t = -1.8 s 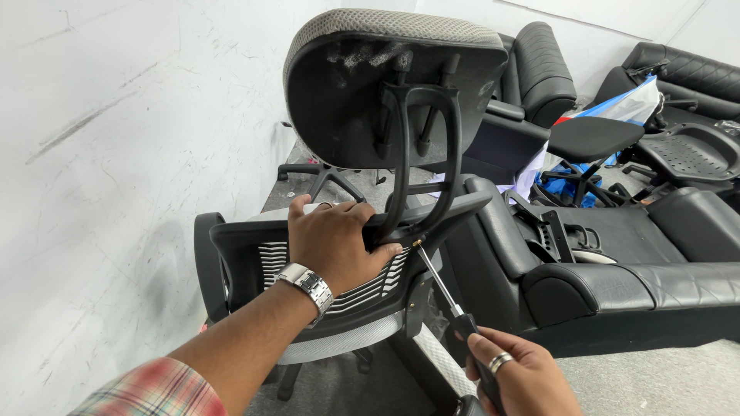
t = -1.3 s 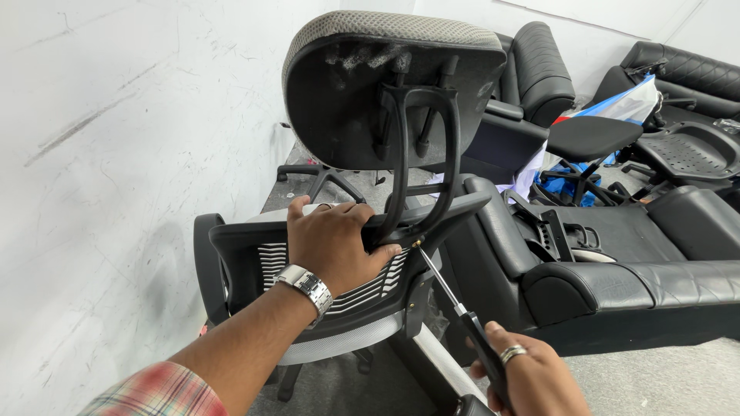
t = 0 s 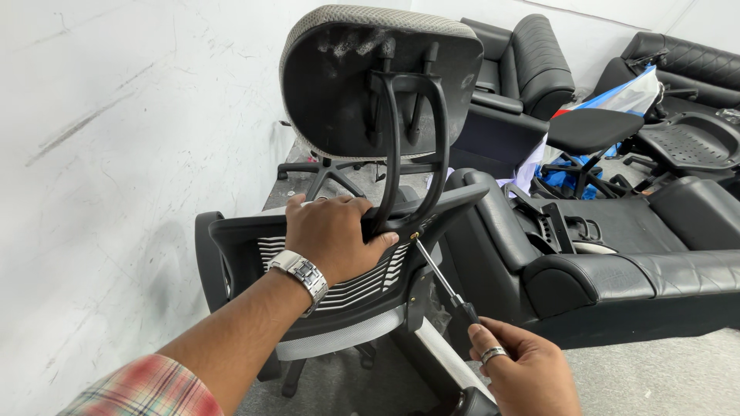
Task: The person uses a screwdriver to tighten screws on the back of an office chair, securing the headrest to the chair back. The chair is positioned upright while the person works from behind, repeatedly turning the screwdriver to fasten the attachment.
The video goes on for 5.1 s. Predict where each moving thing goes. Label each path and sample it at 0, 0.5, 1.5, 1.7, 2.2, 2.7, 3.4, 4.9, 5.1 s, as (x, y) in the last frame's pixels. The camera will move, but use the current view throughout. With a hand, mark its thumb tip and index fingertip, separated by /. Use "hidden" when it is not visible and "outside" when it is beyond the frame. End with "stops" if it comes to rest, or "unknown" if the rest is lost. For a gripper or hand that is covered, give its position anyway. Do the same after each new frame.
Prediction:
black-handled screwdriver: (465, 311) (470, 308) (432, 296) (413, 282) (413, 258) (411, 258) (415, 265) (410, 265) (416, 262)
gray mesh headrest with black bracket: (383, 102) (357, 113) (372, 112) (374, 113) (376, 112) (374, 112) (376, 112) (371, 114) (357, 114)
left hand: (395, 240)/(364, 218) (394, 245)/(406, 195) (397, 242)/(397, 226) (398, 244)/(398, 226) (401, 242)/(395, 225) stops
right hand: (473, 324)/(478, 328) (477, 320)/(480, 323) (391, 296)/(390, 300) (365, 274)/(369, 278) (377, 244)/(374, 256) (367, 257)/(371, 258) (382, 248)/(381, 251) (380, 250)/(380, 255) (384, 251)/(384, 258)

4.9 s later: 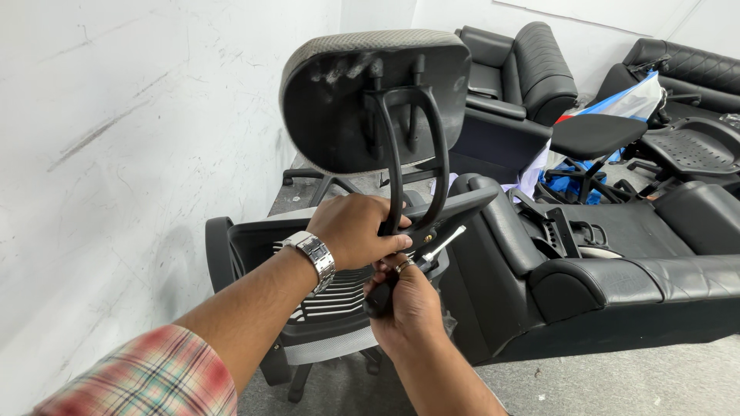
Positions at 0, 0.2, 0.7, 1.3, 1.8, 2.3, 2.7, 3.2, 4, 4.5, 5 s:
black-handled screwdriver: (417, 267) (423, 264) (439, 281) (446, 286) (419, 296) (457, 314) (452, 318) (445, 327) (452, 314) (457, 315) (459, 315)
gray mesh headrest with black bracket: (377, 120) (364, 121) (335, 133) (316, 145) stops
brass screw: hidden hidden (402, 268) (410, 278) (398, 285) hidden hidden hidden hidden hidden hidden
left hand: (406, 244)/(399, 229) (406, 243)/(399, 226) (400, 235)/(379, 226) (384, 255)/(387, 288) (372, 267)/(396, 278) (366, 268)/(332, 229) (382, 250)/(346, 198) (380, 255)/(331, 219) (380, 257)/(339, 209) stops
right hand: (387, 253)/(388, 258) (392, 254)/(392, 260) (410, 276)/(404, 274) (417, 288)/(414, 283) (385, 316)/(381, 311) (428, 312)/(427, 332) (430, 318)/(430, 343) (439, 346)/(427, 346) (450, 331)/(459, 306) (462, 330)/(459, 325) (479, 325)/(449, 348)

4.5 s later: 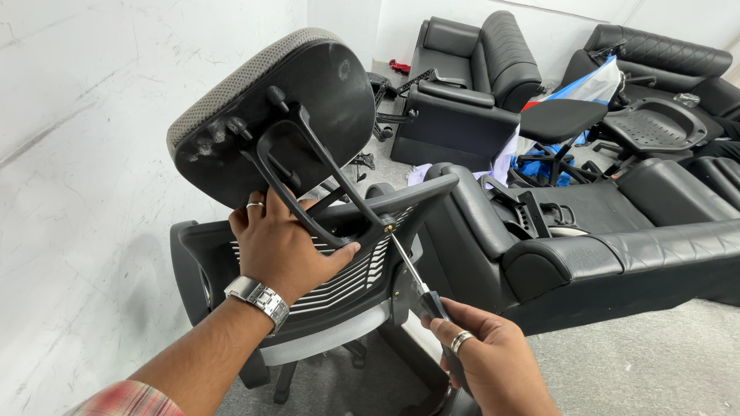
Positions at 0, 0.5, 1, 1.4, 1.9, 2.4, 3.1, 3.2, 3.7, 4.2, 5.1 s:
right hand: (436, 318)/(434, 313) (453, 312)/(425, 337) (454, 320)/(441, 338) (451, 313)/(437, 336) (435, 314)/(429, 325) (440, 323)/(458, 312) (438, 327)/(439, 316) (436, 322)/(450, 293) (465, 309)/(441, 323) (438, 316)/(451, 295) (435, 323)/(452, 306)

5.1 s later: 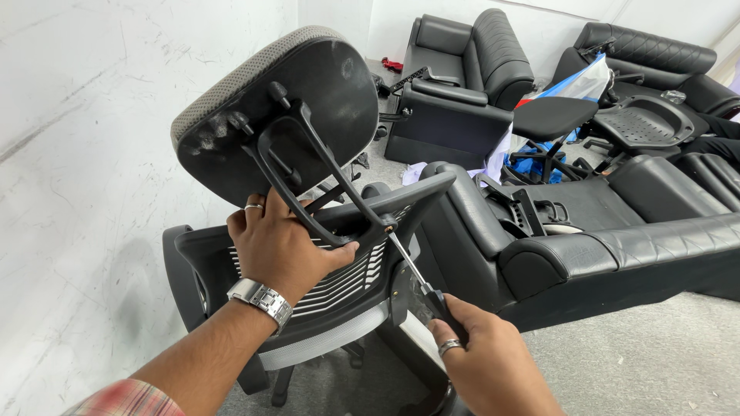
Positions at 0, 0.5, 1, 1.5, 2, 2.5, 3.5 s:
gray mesh headrest with black bracket: (282, 134) (281, 136) (271, 138) (264, 137) stops
left hand: (352, 251)/(305, 210) (352, 253)/(308, 212) (357, 245)/(322, 218) (360, 232)/(343, 250) (358, 228)/(342, 249) stops
right hand: (433, 323)/(449, 305) (439, 317)/(421, 327) (441, 307)/(421, 318) (439, 320)/(455, 300) (451, 302)/(446, 323) (443, 310)/(450, 297) (457, 299)/(448, 325)

